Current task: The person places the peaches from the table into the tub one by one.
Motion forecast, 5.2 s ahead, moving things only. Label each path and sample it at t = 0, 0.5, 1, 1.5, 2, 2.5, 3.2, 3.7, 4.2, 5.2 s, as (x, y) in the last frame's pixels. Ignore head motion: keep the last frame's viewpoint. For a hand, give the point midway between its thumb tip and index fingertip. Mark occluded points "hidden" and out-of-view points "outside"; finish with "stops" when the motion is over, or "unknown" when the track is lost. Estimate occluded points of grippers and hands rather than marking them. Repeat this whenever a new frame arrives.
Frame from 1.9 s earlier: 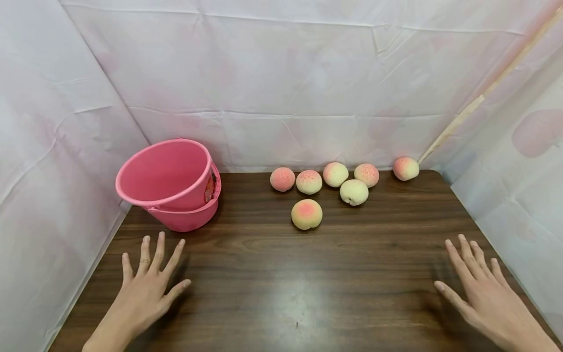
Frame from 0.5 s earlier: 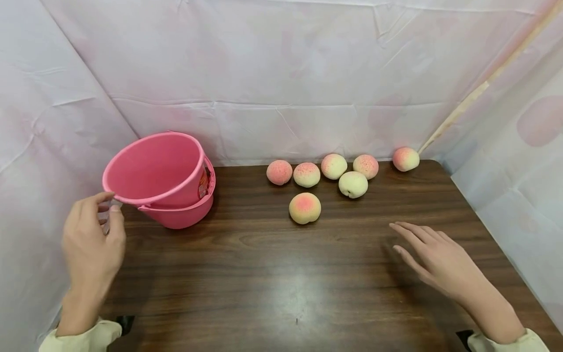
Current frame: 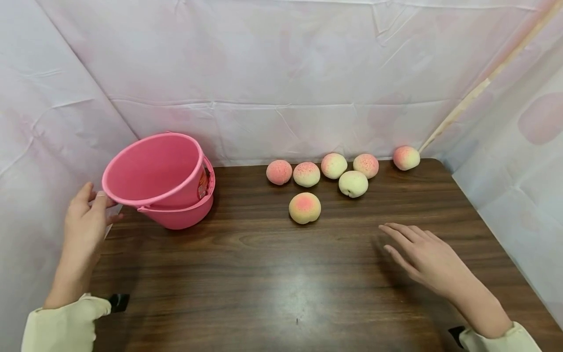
pink plastic bucket: (160, 180) (162, 180) (165, 184) (174, 196) (185, 207) (196, 220) (208, 236) (215, 241) (218, 242) (219, 241)
orange-yellow peach: (304, 208) (304, 208) (304, 208) (304, 208) (304, 208) (304, 208) (304, 208) (304, 207) (304, 207) (305, 196)
left hand: (91, 186) (103, 181) (107, 188) (113, 204) (122, 215) (130, 227) (139, 239) (147, 242) (151, 241) (154, 239)
right hand: (383, 240) (376, 240) (365, 234) (344, 227) (327, 216) (312, 211) (292, 208) (288, 209) (286, 210) (289, 198)

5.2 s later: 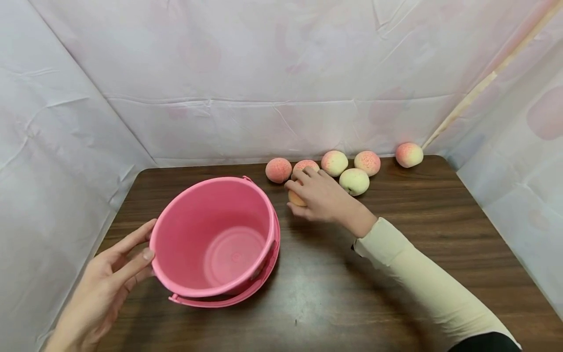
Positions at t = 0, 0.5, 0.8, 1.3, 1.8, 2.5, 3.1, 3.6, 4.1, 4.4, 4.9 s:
orange-yellow peach: (304, 195) (296, 179) (284, 171) (257, 170) (235, 191) (227, 223) (235, 235) (246, 233) (249, 236) stops
left hand: (148, 240) (149, 239) (149, 239) (150, 238) (155, 236) stops
right hand: (287, 197) (280, 182) (267, 175) (239, 177) (219, 202) (210, 240) (219, 247) (228, 246) (240, 248) stops

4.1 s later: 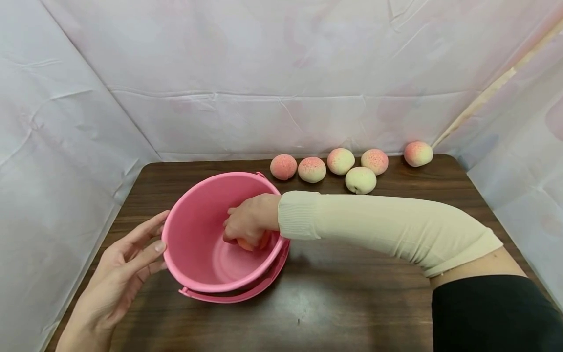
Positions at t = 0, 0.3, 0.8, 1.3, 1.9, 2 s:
right hand: (244, 247) (246, 247) (243, 247) (225, 246) (217, 223) (217, 217)

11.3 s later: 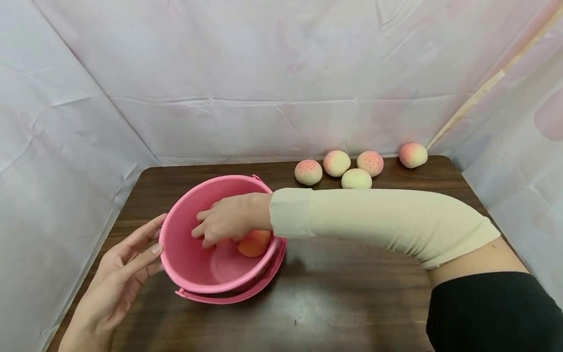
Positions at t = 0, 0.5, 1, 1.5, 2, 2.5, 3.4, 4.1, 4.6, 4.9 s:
pink speckled peach: (224, 230) (224, 233) (223, 236) stops
right hand: (214, 248) (220, 241) (213, 254) (213, 253) (223, 246) (210, 248) (209, 221) (229, 191) (248, 172) (264, 167)

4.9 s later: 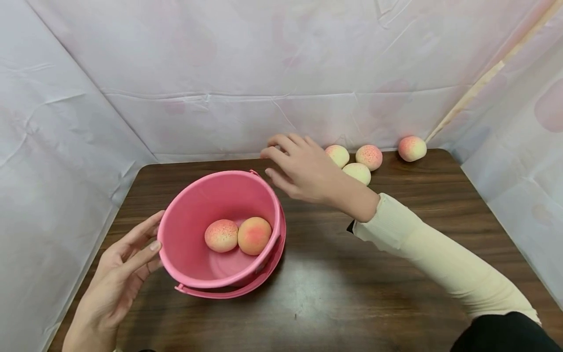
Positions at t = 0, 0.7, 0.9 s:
right hand: (262, 163) (302, 160) (313, 160)

